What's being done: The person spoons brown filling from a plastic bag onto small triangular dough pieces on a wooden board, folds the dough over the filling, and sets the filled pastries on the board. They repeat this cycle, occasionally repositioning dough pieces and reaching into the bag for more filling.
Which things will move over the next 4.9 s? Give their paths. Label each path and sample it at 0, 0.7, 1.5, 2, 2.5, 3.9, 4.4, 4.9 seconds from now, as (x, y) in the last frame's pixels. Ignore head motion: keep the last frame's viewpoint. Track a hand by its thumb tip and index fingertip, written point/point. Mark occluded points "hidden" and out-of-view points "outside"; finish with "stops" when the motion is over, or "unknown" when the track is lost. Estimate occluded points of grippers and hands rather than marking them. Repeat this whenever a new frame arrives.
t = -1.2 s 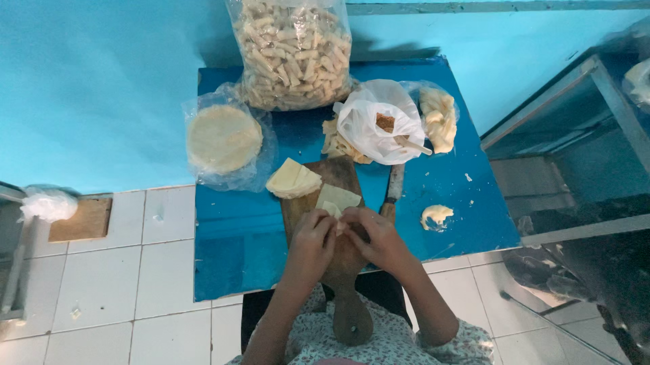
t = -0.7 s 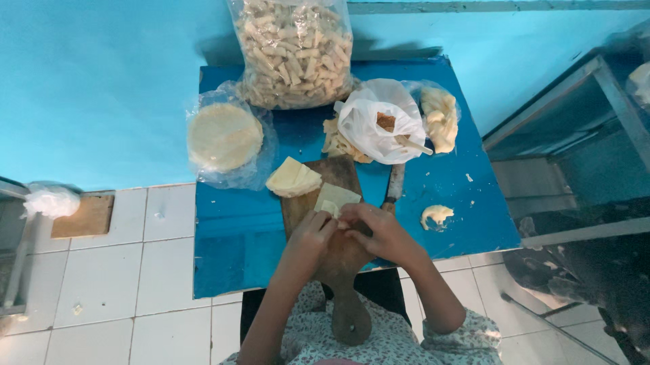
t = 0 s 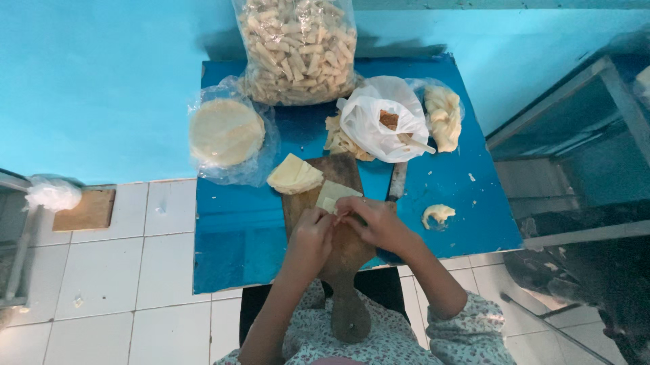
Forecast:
small dough wrapper with filling: (334, 208) (335, 208) (332, 205) (330, 207) (327, 204) (323, 187) (318, 201) hidden
left hand: (333, 227)/(335, 221) (329, 219)/(328, 215) (330, 222)/(330, 216) (326, 219)/(324, 215) (328, 219)/(326, 213) (317, 211)/(311, 190) (316, 212)/(305, 194) (331, 216)/(324, 201)
right hand: (344, 221)/(341, 209) (344, 221)/(343, 208) (341, 217)/(337, 197) (339, 220)/(338, 209) (338, 214)/(334, 199) (331, 197)/(331, 170) (327, 203)/(328, 171) outside

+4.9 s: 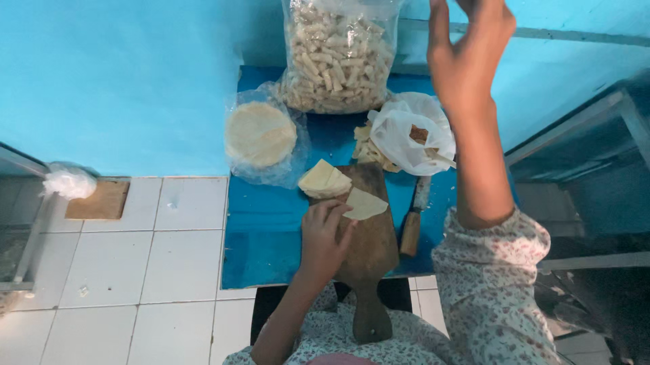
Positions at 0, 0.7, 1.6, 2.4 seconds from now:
small pale plastic spoon: (441, 158) (438, 158) (446, 151) (379, 201)
left hand: (353, 223)/(347, 208) (351, 227)/(341, 204) (350, 227)/(336, 205) (341, 212)/(339, 204)
right hand: (435, 6)/outside (434, 165)/(443, 150) (466, 144)/(468, 134) (398, 206)/(398, 192)

